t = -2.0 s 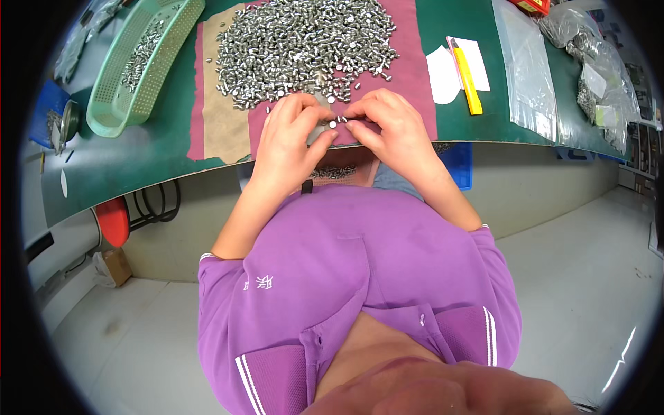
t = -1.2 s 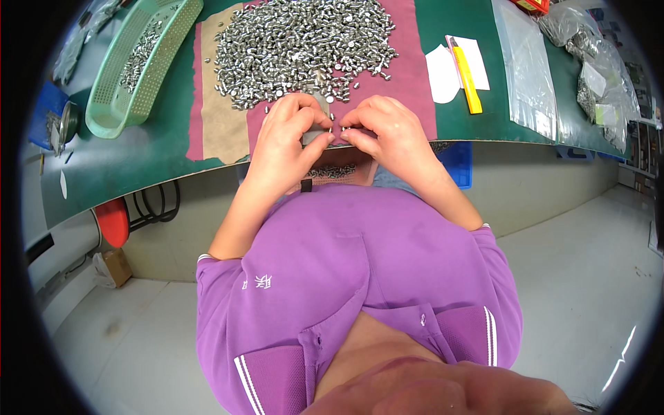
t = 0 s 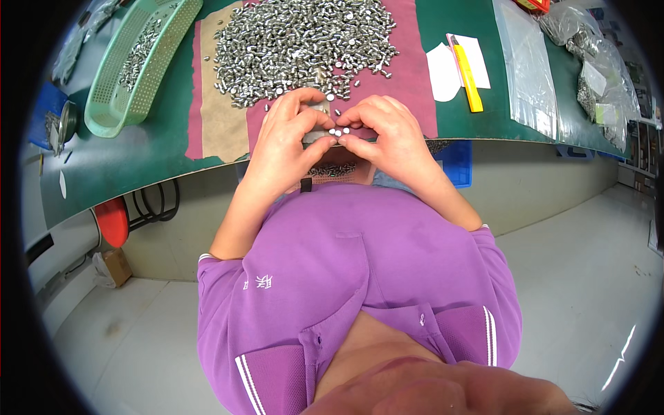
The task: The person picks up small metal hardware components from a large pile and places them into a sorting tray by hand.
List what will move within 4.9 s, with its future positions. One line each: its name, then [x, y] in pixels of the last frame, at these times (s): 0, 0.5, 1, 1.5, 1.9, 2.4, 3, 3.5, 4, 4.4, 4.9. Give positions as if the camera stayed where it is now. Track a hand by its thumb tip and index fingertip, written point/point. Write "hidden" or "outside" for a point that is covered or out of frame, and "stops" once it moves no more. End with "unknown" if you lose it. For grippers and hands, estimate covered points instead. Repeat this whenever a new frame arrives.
left hand: [328, 139]/[325, 126] [322, 138]/[317, 118] [322, 128]/[318, 117] [327, 128]/[321, 114] [327, 124]/[321, 111] [323, 133]/[319, 117] [328, 120]/[328, 93] [327, 124]/[330, 99] [326, 118]/[321, 109] [330, 119]/[328, 107] [329, 126]/[325, 112]
right hand: [345, 139]/[346, 124] [346, 132]/[345, 114] [344, 125]/[340, 112] [346, 123]/[346, 111] [339, 121]/[343, 111] [341, 132]/[344, 116] [352, 113]/[359, 96] [349, 117]/[348, 102] [346, 121]/[349, 109] [345, 122]/[346, 111] [352, 121]/[352, 109]

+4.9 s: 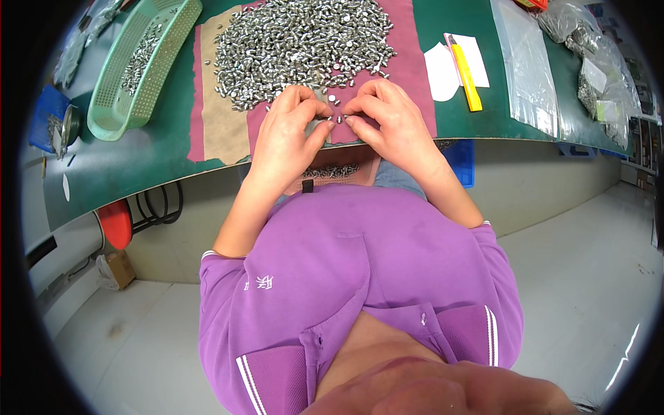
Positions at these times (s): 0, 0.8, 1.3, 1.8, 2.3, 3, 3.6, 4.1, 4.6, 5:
left hand: [329, 128]/[325, 114] [328, 121]/[325, 114] [329, 122]/[324, 115] [332, 131]/[330, 119] [333, 136]/[330, 122] [321, 125]/[322, 116] [322, 125]/[322, 89] [324, 121]/[326, 83] [323, 120]/[329, 79] [319, 122]/[322, 79]
right hand: [352, 122]/[352, 111] [357, 121]/[352, 111] [352, 119]/[347, 101] [350, 129]/[352, 120] [354, 130]/[354, 118] [353, 136]/[349, 111] [343, 158]/[341, 141] [345, 118]/[347, 103] [346, 121]/[349, 109] [347, 126]/[347, 114]

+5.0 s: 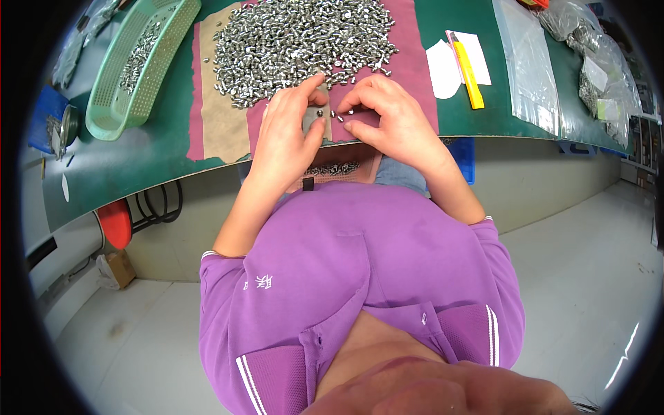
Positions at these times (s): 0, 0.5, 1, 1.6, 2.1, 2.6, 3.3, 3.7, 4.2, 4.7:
left hand: [321, 120]/[324, 76] [322, 116]/[326, 76] [321, 120]/[327, 75] [328, 122]/[324, 71] [332, 123]/[324, 75] [328, 129]/[320, 74] [303, 101]/[300, 48] [311, 94]/[310, 40] [314, 123]/[314, 76] [322, 119]/[333, 73]
right hand: [349, 123]/[349, 112] [351, 118]/[349, 100] [349, 122]/[350, 109] [347, 120]/[349, 103] [347, 118]/[352, 109] [349, 128]/[354, 112] [344, 156]/[337, 132] [333, 99]/[334, 63] [347, 117]/[350, 104] [349, 112]/[348, 100]

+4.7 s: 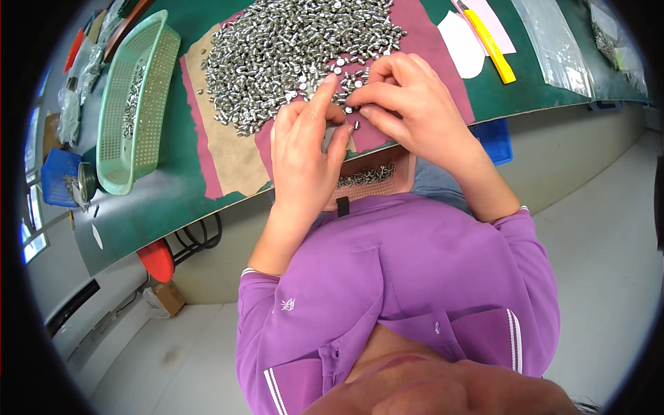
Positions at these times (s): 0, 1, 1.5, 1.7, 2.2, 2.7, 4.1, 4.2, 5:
left hand: [340, 127]/[337, 75] [328, 142]/[305, 89] [344, 134]/[336, 78] [345, 135]/[337, 80] [348, 135]/[345, 82] [342, 138]/[330, 84] [351, 141]/[356, 87] [351, 142]/[357, 86] [331, 140]/[328, 132]
right hand: [367, 114]/[363, 101] [369, 114]/[370, 106] [377, 116]/[375, 105] [373, 116]/[373, 107] [378, 128]/[375, 120] [375, 129]/[370, 117] [377, 138]/[377, 125] [376, 138]/[378, 123] [382, 138]/[385, 122]

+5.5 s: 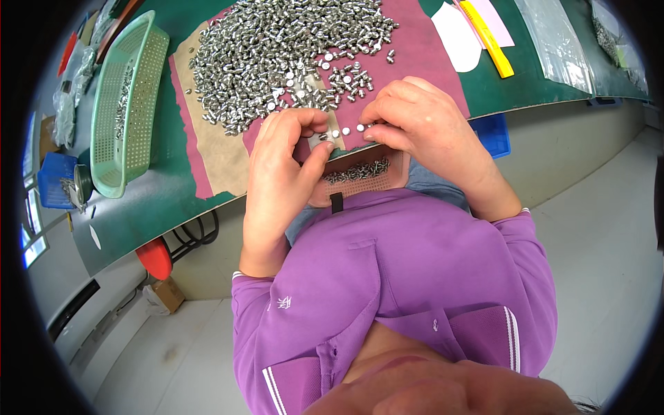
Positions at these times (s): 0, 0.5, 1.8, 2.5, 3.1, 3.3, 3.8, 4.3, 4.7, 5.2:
small bunch of silver metal studs: hidden hidden hidden hidden [337, 98] [344, 115] [349, 121] stops
left hand: [324, 146]/[321, 122] [320, 141]/[313, 99] [318, 143]/[305, 87] [333, 141]/[325, 81] [327, 126]/[321, 75] [341, 132]/[340, 83] [342, 131]/[338, 116] [335, 140]/[335, 127] [325, 140]/[321, 129] [338, 139]/[332, 126]
right hand: [372, 132]/[373, 120] [373, 133]/[376, 119] [375, 134]/[371, 114] [364, 138]/[364, 121] [365, 112]/[367, 89] [355, 124]/[353, 103] [362, 125]/[361, 110] [362, 127]/[360, 112] [371, 127]/[373, 110] [365, 129]/[374, 111]

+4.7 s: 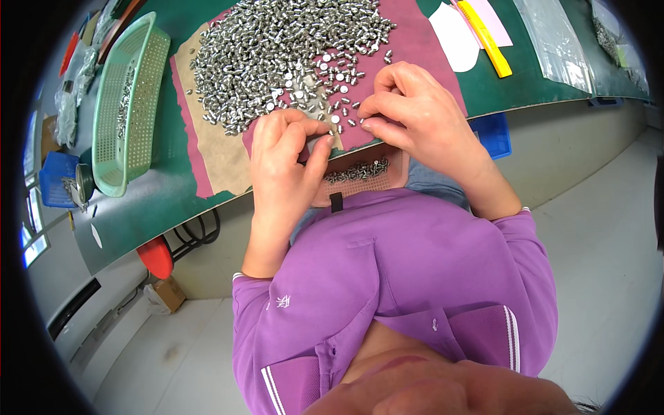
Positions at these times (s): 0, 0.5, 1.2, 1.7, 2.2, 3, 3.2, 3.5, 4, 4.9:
small bunch of silver metal studs: [349, 124] [348, 125] [350, 135] [354, 132] [356, 157] hidden hidden hidden hidden hidden
left hand: [324, 140]/[319, 130] [337, 140]/[330, 126] [346, 142]/[341, 130] [336, 150]/[328, 127] [343, 164]/[337, 147] [337, 125]/[327, 118] [338, 128]/[328, 118] [335, 130]/[326, 116] [321, 130]/[317, 122] [339, 131]/[326, 96]
right hand: [369, 127]/[371, 110] [363, 130]/[372, 112] [364, 136]/[366, 123] [368, 136]/[364, 117] [369, 160]/[361, 143] [355, 125]/[362, 108] [361, 109]/[365, 94] [365, 117]/[360, 105] [366, 107]/[361, 95] [363, 124]/[369, 106]

